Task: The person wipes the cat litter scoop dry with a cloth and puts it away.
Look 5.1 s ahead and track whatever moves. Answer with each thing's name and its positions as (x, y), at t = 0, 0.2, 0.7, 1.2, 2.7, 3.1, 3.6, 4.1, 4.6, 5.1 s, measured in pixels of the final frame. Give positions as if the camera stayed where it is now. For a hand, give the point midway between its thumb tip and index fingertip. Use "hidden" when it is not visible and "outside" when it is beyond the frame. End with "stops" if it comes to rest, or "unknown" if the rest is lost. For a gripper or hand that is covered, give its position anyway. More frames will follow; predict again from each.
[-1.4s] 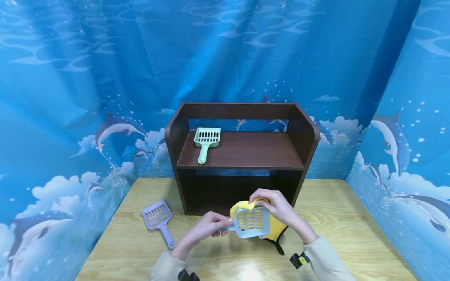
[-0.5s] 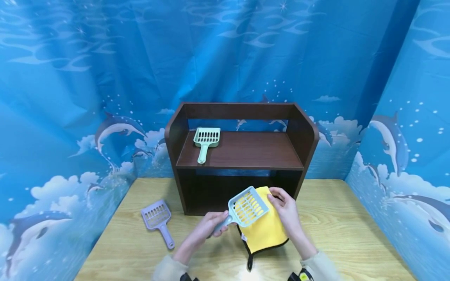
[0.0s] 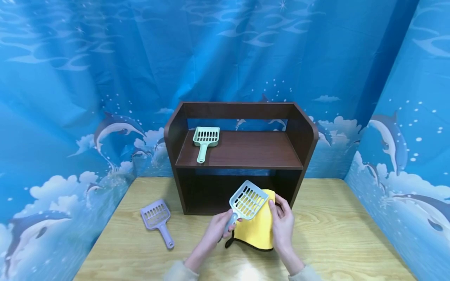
light blue litter scoop: (247, 203) (245, 199) (243, 194) (244, 196) (239, 185) (238, 167) (234, 153) (231, 145) (236, 140) (237, 140)
yellow cloth with black trim: (257, 223) (254, 226) (246, 240) (249, 234) (260, 223) stops
left hand: (236, 215) (236, 212) (236, 207) (236, 209) (227, 200) (224, 186) (226, 168) (225, 154) (233, 148) (234, 148)
right hand: (270, 198) (268, 201) (255, 214) (261, 208) (274, 198) stops

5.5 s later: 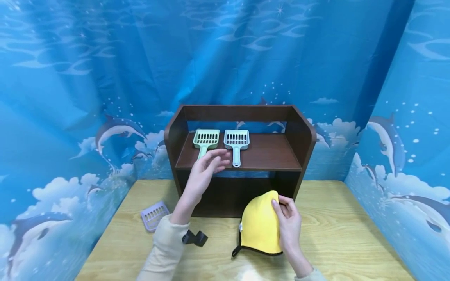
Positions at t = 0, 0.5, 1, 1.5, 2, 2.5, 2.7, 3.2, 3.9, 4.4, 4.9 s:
lavender litter scoop: (156, 219) (156, 219) (156, 219) (156, 219) (157, 218) (160, 217) (161, 219) (170, 227) (202, 219) (226, 210) (240, 209)
yellow cloth with black trim: (261, 224) (260, 224) (261, 224) (260, 224) (261, 224) (262, 224) (263, 223) (263, 223) (268, 220) (270, 211) (264, 204)
left hand: (222, 155) (178, 182) (152, 218) (156, 234) (160, 229) (156, 231) (157, 233) (162, 242) (192, 232) (214, 222) (230, 221)
right hand: (274, 200) (272, 200) (273, 199) (273, 199) (274, 199) (275, 199) (275, 199) (273, 198) (277, 195) (276, 186) (253, 193)

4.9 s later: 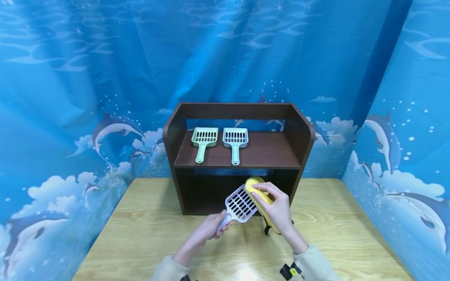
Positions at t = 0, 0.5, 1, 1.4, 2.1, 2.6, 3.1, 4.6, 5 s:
lavender litter scoop: (240, 207) (243, 210) (243, 211) (242, 208) (242, 207) (241, 208) (239, 201) (251, 212) (247, 217)
yellow cloth with black trim: (263, 202) (265, 197) (269, 198) (272, 200) (271, 207) (272, 208) (266, 222) (266, 223) (270, 218)
right hand: (252, 191) (239, 205) (244, 201) (251, 199) (250, 211) (254, 212) (272, 194) (267, 192) (262, 191)

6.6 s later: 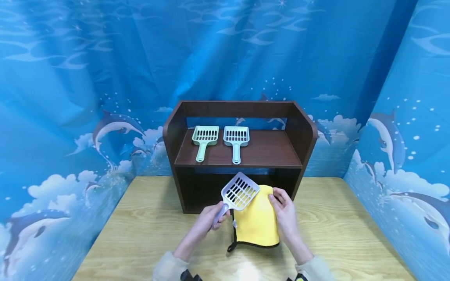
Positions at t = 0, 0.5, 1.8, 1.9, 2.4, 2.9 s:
lavender litter scoop: (238, 195) (238, 192) (264, 186) (265, 178) (269, 146) hidden
yellow cloth with black trim: (257, 219) (242, 234) (288, 233) (293, 234) (307, 238) (308, 241)
left hand: (226, 209) (229, 208) (245, 199) (247, 191) (261, 158) unknown
right hand: (268, 193) (253, 207) (296, 204) (300, 205) (320, 212) unknown

